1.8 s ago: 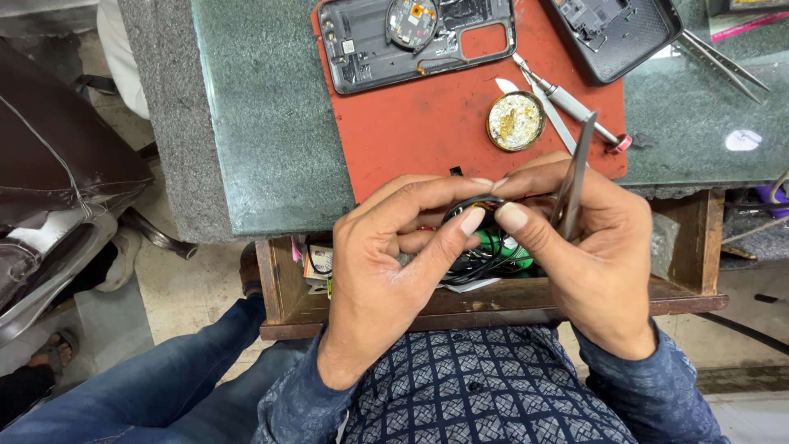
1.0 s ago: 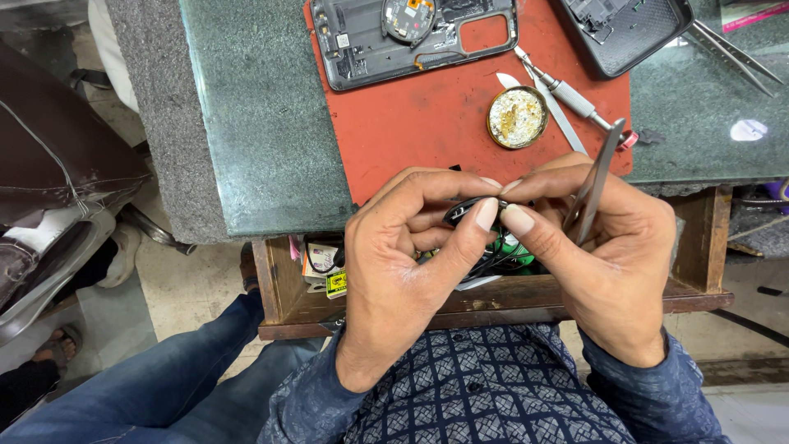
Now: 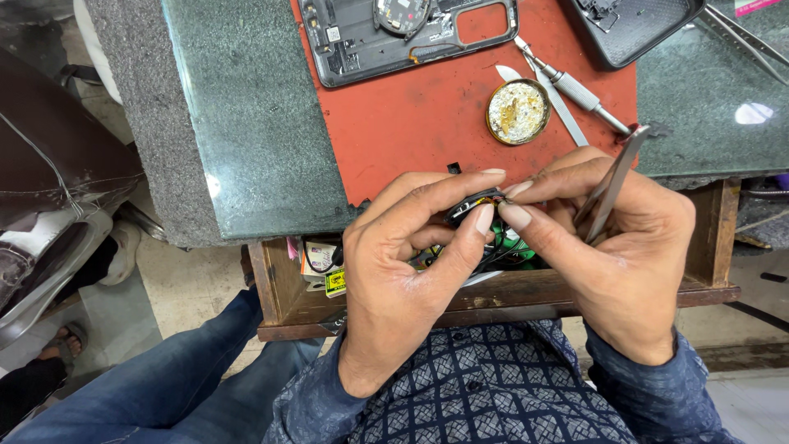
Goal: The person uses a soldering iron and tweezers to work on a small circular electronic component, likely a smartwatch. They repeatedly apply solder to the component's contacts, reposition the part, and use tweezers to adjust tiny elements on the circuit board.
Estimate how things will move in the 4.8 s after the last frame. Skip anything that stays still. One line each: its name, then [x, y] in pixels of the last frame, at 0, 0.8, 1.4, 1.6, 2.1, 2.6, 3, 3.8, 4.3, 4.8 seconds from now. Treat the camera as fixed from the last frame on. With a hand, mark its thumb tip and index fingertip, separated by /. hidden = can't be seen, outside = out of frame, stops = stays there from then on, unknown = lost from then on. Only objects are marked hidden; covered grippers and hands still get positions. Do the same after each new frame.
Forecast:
round black smartwatch body: [476, 207] [469, 200] [452, 193] [451, 194] [451, 191] [422, 143] [411, 138] [397, 113] [384, 105] [386, 107]
long steel tweezers: [613, 186] [574, 134] [577, 142] [578, 146] [586, 152] [591, 144] [539, 99] [353, 48] outside [330, 32]
left hand: [484, 215]/[494, 174] [483, 204]/[494, 165] [466, 196]/[479, 163] [463, 195]/[475, 163] [465, 198]/[471, 152] [435, 162]/[420, 110] [413, 179]/[422, 141] [400, 154]/[409, 110] [388, 146]/[393, 104] [391, 152]/[395, 104]
right hand: [512, 213]/[525, 194] [506, 208]/[546, 198] [570, 180]/[566, 174] [671, 166]/[611, 188] [704, 157]/[626, 186] [592, 168]/[627, 167] [559, 173]/[557, 158] [441, 119]/[433, 86] [553, 96]/[514, 120] [437, 128]/[447, 94]

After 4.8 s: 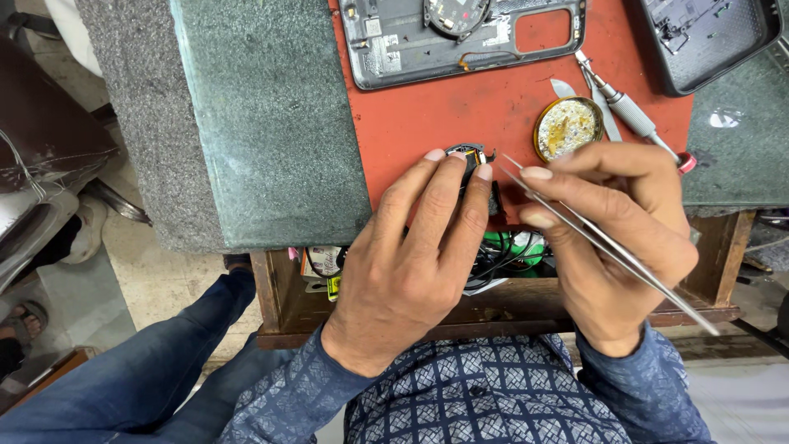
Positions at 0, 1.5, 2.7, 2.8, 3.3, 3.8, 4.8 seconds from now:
round black smartwatch body: [466, 166] [466, 164] [476, 186] [478, 190] [486, 206] hidden hidden
long steel tweezers: [610, 244] [588, 227] outside outside stops
silver precision screwdriver with red cap: [632, 115] [632, 115] [632, 115] [632, 115] [627, 127] [620, 187] [571, 221]
left hand: [465, 215]/[478, 166] [470, 210]/[478, 169] [477, 234]/[499, 191] [479, 238]/[504, 194] [500, 253]/[510, 223] [572, 245]/[593, 212] [572, 236]/[556, 223]
right hand: [524, 197]/[546, 165] [506, 182]/[514, 163] [775, 223]/outside [764, 224]/[788, 198] [676, 183]/[694, 169] [669, 227]/[701, 227] [615, 261]/[648, 264]

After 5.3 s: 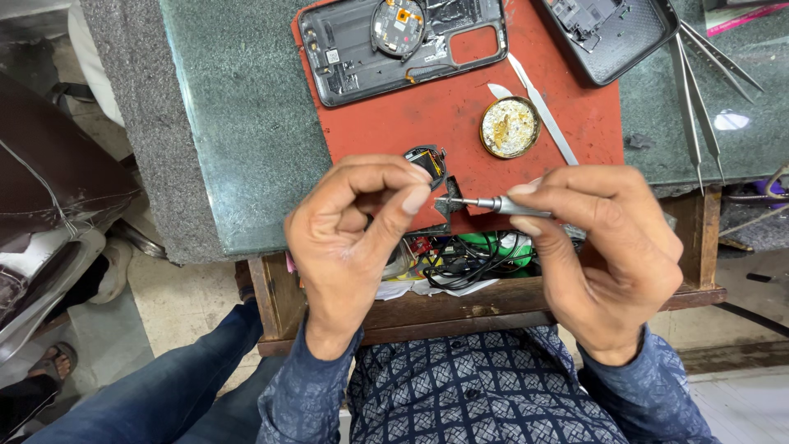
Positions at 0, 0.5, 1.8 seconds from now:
silver precision screwdriver with red cap: [524, 206] [504, 220] [586, 145]
left hand: [416, 193]/[410, 181] [410, 220]/[406, 206] [413, 200]/[432, 156]
right hand: [520, 207]/[533, 188] [500, 217]/[505, 203] [561, 155]/[650, 101]

